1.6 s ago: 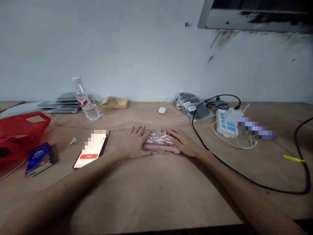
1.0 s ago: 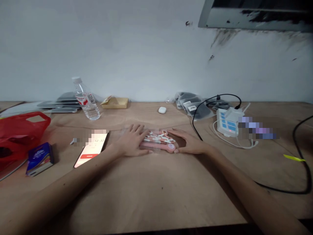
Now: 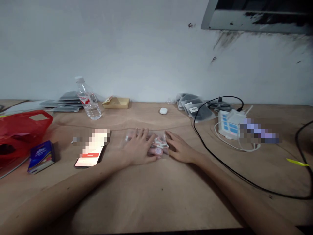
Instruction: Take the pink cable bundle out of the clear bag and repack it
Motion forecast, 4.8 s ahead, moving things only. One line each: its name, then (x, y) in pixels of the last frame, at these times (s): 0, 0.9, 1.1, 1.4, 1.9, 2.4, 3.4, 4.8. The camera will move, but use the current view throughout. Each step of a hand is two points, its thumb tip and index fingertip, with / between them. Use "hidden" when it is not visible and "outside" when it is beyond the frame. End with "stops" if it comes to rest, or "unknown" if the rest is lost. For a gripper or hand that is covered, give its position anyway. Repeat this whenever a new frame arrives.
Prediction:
pink and white cable bundle: (155, 146) (153, 144) (152, 142) (150, 137) (152, 141) (148, 144) (155, 140) (156, 141)
clear plastic bag: (148, 144) (146, 143) (146, 141) (145, 135) (145, 140) (146, 145) (158, 142) (158, 143)
left hand: (159, 158)/(157, 136) (159, 155)/(154, 135) (158, 151)/(153, 133) (156, 144)/(150, 127) (157, 151)/(153, 131) (148, 141)/(149, 134) (146, 140)/(144, 133) (148, 141)/(146, 132)
right hand: (164, 150)/(159, 138) (165, 148)/(157, 139) (169, 141)/(164, 131) (170, 139)/(162, 133) (160, 152)/(158, 132) (164, 142)/(161, 132) (169, 144)/(164, 131) (168, 146)/(164, 130)

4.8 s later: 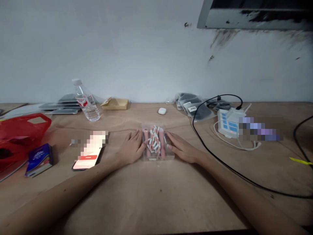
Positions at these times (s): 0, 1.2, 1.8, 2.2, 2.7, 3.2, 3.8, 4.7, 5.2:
pink and white cable bundle: (154, 142) (154, 143) (149, 138) (150, 138) (150, 140) (151, 142) (155, 140) (159, 139) (162, 137)
clear plastic bag: (156, 143) (153, 144) (144, 136) (145, 137) (146, 139) stops
left hand: (146, 141)/(144, 133) (147, 139)/(146, 140) (151, 143)/(148, 130) (151, 145)/(150, 130) (148, 150)/(148, 131) (154, 153)/(150, 133) (152, 151)/(148, 131) stops
right hand: (166, 146)/(162, 130) (168, 129)/(167, 125) (163, 140)/(160, 135) (165, 139)/(160, 130) (166, 143)/(161, 135) (162, 145)/(158, 140) (171, 134)/(167, 134) (166, 143)/(161, 132) (165, 142)/(160, 131)

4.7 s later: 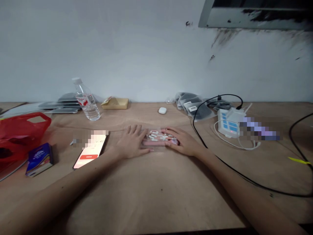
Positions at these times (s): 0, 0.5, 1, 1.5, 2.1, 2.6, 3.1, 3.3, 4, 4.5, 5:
pink and white cable bundle: (159, 138) (163, 137) (169, 132) (159, 142) (161, 144) (162, 139) (152, 134) (153, 138) (151, 134) (151, 135) (151, 137)
clear plastic bag: (146, 140) (145, 140) (128, 126) (134, 121) stops
left hand: (153, 150)/(148, 130) (152, 150)/(148, 130) (138, 135)/(138, 133) (151, 137)/(155, 128) (155, 152)/(157, 137) (157, 148)/(156, 134) (162, 139)/(164, 138) (157, 141)/(167, 140) (160, 142)/(160, 140) (160, 141)/(162, 141) (162, 145)/(162, 146)
right hand: (167, 143)/(161, 131) (165, 142)/(160, 130) (171, 133)/(170, 127) (161, 145)/(157, 135) (163, 143)/(158, 134) (176, 132)/(164, 129) (151, 114)/(139, 118) (150, 116)/(140, 114) (155, 104)/(140, 108) (149, 114)/(141, 116) (153, 116)/(140, 113)

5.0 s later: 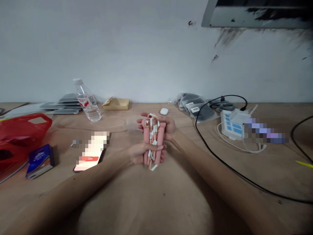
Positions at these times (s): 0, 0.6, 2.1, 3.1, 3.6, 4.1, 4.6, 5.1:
pink and white cable bundle: (153, 140) (153, 139) (158, 138) (157, 146) (158, 145) (159, 144) stops
clear plastic bag: (135, 123) (135, 123) (135, 123) (135, 123) (135, 123) (135, 123) (141, 123) (144, 126)
left hand: (164, 147)/(164, 148) (165, 144)/(166, 145) (143, 142)/(148, 135) (162, 154)/(156, 137) (159, 154)/(157, 137) (159, 151)/(159, 137) (149, 133)/(150, 127) (148, 134)/(150, 126)
right hand: (155, 118)/(142, 114) (154, 118)/(142, 114) (171, 132)/(166, 126) (164, 144)/(158, 134) (165, 152)/(160, 133) (162, 151)/(161, 129) (168, 151)/(159, 139) (158, 153)/(153, 138)

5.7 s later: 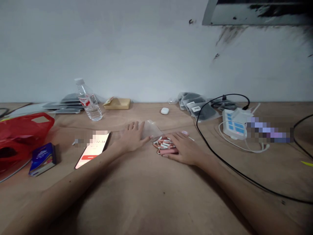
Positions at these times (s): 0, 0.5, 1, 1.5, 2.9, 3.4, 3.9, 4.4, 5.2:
pink and white cable bundle: (170, 145) (175, 142) (176, 140) (172, 141) (164, 146) (159, 141) (156, 141) (154, 142) (155, 145)
clear plastic bag: (143, 132) (145, 135) (150, 142) (154, 142) (155, 145) (154, 140) (153, 140) (151, 141) (153, 144)
left hand: (152, 137)/(144, 123) (151, 146)/(147, 127) (151, 155)/(154, 131) (154, 156)/(156, 133) (156, 162)/(161, 133) (153, 153)/(154, 133) (151, 153)/(153, 132) (150, 153)/(154, 132) (153, 156)/(157, 136)
right hand: (164, 155)/(162, 140) (167, 149)/(169, 136) (169, 146)/(168, 132) (179, 132)/(174, 118) (178, 127)/(169, 127) (176, 141)/(168, 130) (168, 149)/(164, 130) (170, 142)/(163, 133) (167, 151)/(161, 134)

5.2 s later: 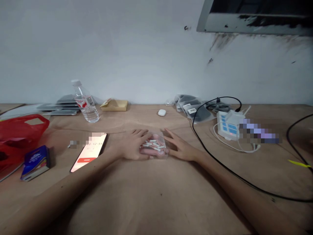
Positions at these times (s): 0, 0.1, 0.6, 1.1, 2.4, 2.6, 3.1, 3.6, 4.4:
clear plastic bag: (150, 145) (150, 145) (150, 145) (150, 145) (150, 147) (158, 146) stops
left hand: (151, 158)/(155, 138) (152, 158)/(155, 138) (155, 157)/(156, 138) (155, 157)/(156, 138) (151, 144)/(147, 135) (154, 147)/(153, 133) (151, 145)/(148, 133) (150, 147)/(148, 134) (147, 147)/(145, 132)
right hand: (164, 152)/(159, 135) (163, 151)/(158, 135) (164, 148)/(160, 136) (167, 144)/(161, 139) (164, 143)/(162, 129) (166, 139)/(166, 126) (166, 144)/(164, 129) (167, 149)/(165, 130) (167, 152)/(165, 130)

